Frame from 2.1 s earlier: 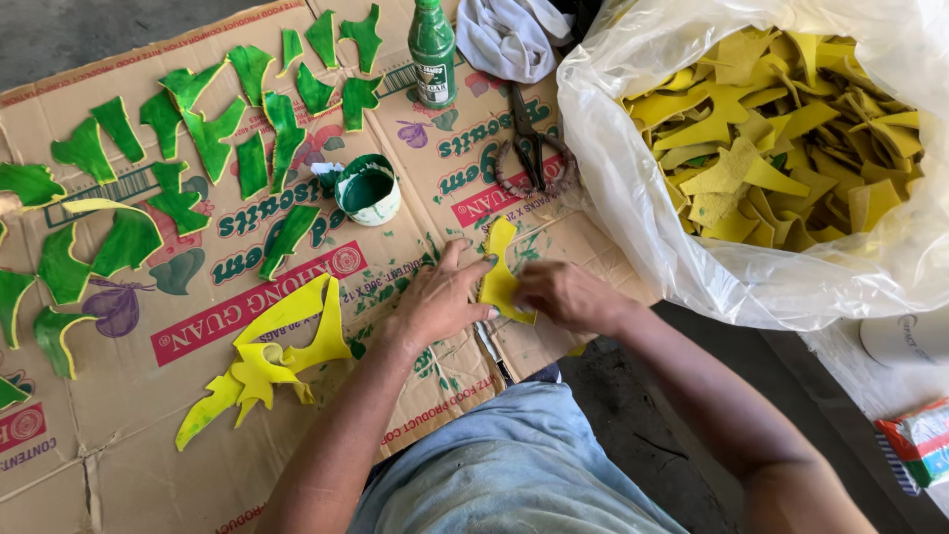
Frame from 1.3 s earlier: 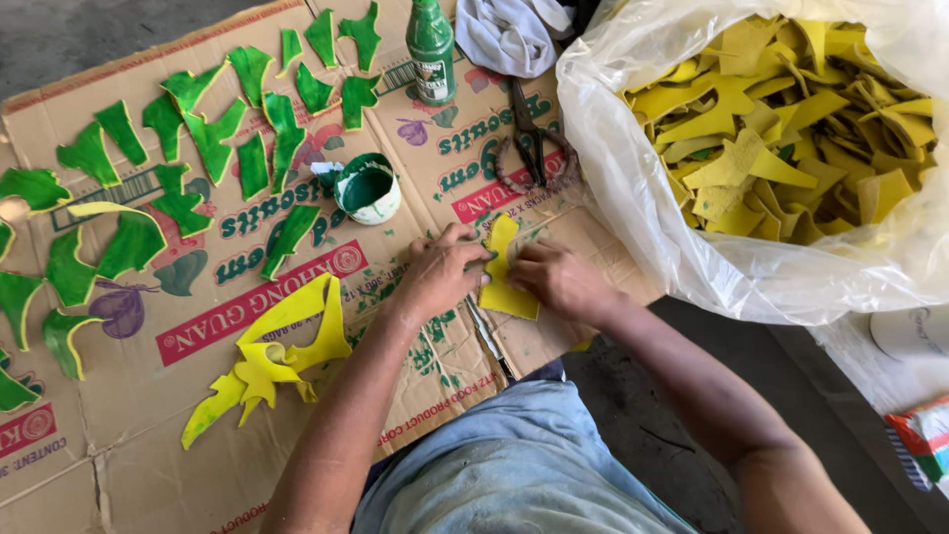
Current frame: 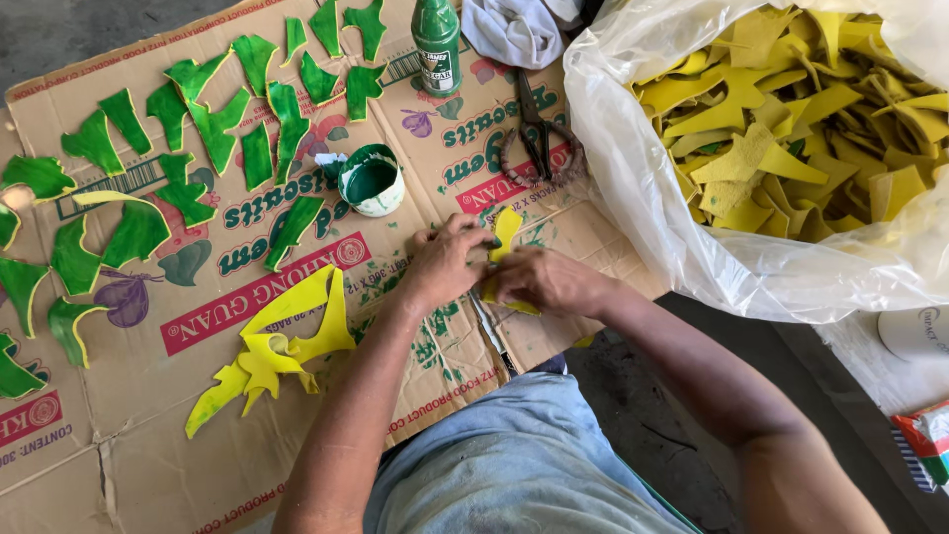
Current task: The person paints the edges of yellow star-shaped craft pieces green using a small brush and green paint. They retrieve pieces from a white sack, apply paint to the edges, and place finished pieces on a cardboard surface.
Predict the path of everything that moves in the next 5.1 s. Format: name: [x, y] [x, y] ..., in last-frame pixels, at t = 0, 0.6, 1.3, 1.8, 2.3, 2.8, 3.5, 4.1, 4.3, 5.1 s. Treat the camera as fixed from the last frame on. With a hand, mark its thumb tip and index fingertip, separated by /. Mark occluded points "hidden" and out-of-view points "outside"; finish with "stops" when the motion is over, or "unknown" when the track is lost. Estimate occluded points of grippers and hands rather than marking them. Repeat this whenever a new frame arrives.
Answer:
curved yellow craft piece: [503, 255] [504, 267] [504, 277] [503, 282] [508, 244] [500, 271] [509, 277] [500, 270] [505, 257] [516, 275]
small paint-stained white rag: hidden hidden hidden [548, 305] hidden hidden [580, 301] [519, 299] [501, 298] [582, 263]
left hand: [485, 271]/[491, 247] [503, 353]/[497, 321] [498, 353]/[493, 315] [486, 278]/[491, 260] [499, 263]/[508, 239] [498, 264]/[503, 238] [477, 300]/[477, 288] [488, 319]/[482, 309] [491, 308]/[488, 296] [545, 302]/[514, 248]
right hand: [509, 308]/[507, 306] [519, 304]/[511, 294] [506, 275]/[508, 271] [549, 305]/[546, 301] [500, 296]/[494, 289] [511, 297]/[510, 292] [596, 321]/[585, 307] [510, 312]/[512, 299] [507, 308]/[508, 291] [595, 243]/[589, 237]

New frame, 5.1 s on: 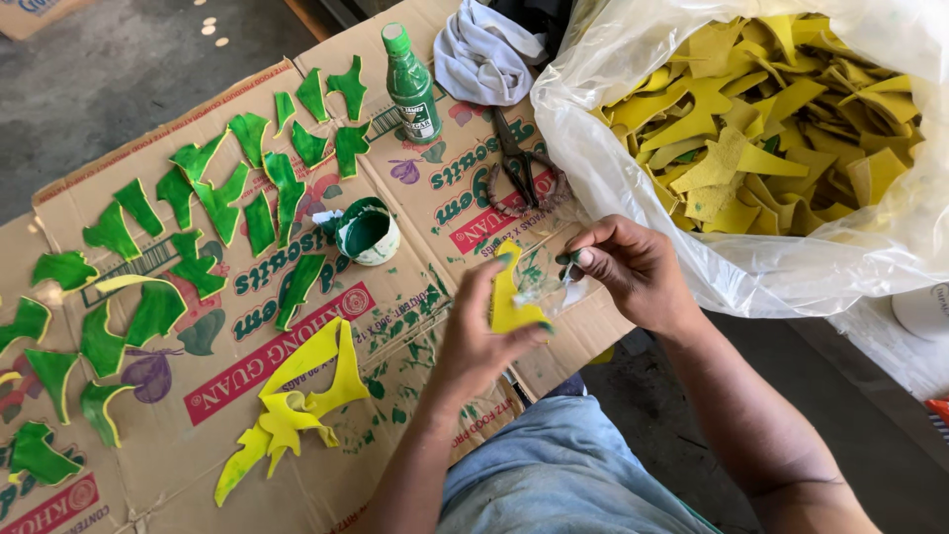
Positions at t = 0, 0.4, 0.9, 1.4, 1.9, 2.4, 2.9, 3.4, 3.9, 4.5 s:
curved yellow craft piece: [507, 297] [511, 311] [511, 311] [511, 311] [511, 311] [511, 311] [511, 311] [493, 283] [504, 303] [502, 300]
small paint-stained white rag: [572, 277] [575, 270] [498, 266] [549, 270] [501, 276] [496, 308] [511, 319] hidden hidden hidden
left hand: [541, 319]/[505, 270] [519, 277]/[528, 273] [476, 266]/[487, 258] [456, 285]/[451, 277] [492, 320]/[491, 314] [489, 310]/[488, 307] [500, 319]/[510, 309] [501, 337]/[500, 331] [497, 334]/[495, 327] [496, 274]/[499, 254]
right hand: [582, 256]/[576, 251] [645, 225]/[644, 215] [529, 285]/[524, 278] [592, 275]/[581, 273] [515, 237]/[512, 231] [509, 288]/[503, 273] [526, 325]/[515, 309] [508, 311]/[498, 300] [513, 234]/[511, 229] [530, 319]/[523, 315]

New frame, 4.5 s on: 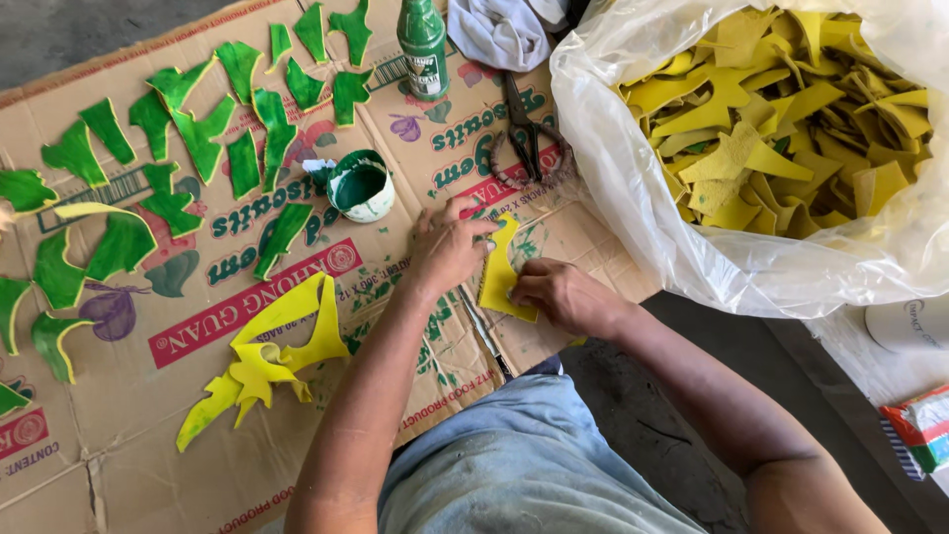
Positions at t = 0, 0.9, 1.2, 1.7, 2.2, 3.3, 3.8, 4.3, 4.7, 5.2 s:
curved yellow craft piece: [500, 276] [495, 280] [489, 277] [495, 291] [494, 288] [485, 298] [282, 327] stops
star-shaped yellow craft piece bunch: [737, 156] [737, 156] [737, 156] [737, 156] [737, 156] [737, 156] [736, 164] [617, 200] [578, 250] [519, 255]
left hand: [490, 250]/[495, 230] [492, 265]/[498, 235] [490, 267]/[495, 237] [489, 264]/[495, 237] [490, 265]/[488, 233] [454, 313]/[454, 293] [342, 350]/[315, 329] [601, 281]/[551, 208] [539, 251]/[528, 246] [478, 212]/[478, 215]
right hand: [523, 298]/[515, 294] [498, 309]/[491, 299] [509, 316]/[500, 307] [505, 289]/[494, 282] [511, 297]/[506, 293] [711, 239]/[703, 236] [787, 129]/[765, 141] [644, 194]/[637, 211] [612, 203]/[594, 204] [532, 232]/[549, 221]

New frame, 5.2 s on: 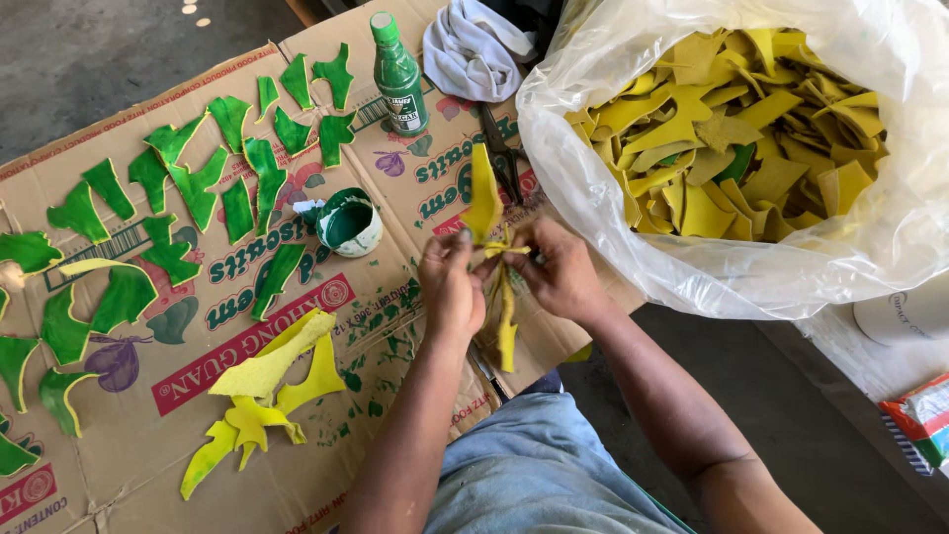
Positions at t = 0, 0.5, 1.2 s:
star-shaped yellow craft piece bunch: [501, 274] [546, 200] [508, 259]
small pointed yellow craft piece: [480, 200] [480, 189] [460, 187]
left hand: [460, 236]/[461, 240] [535, 250]/[488, 197] [480, 207]/[467, 229]
right hand: [512, 251]/[527, 241] [563, 208]/[576, 204] [565, 266]/[576, 252]

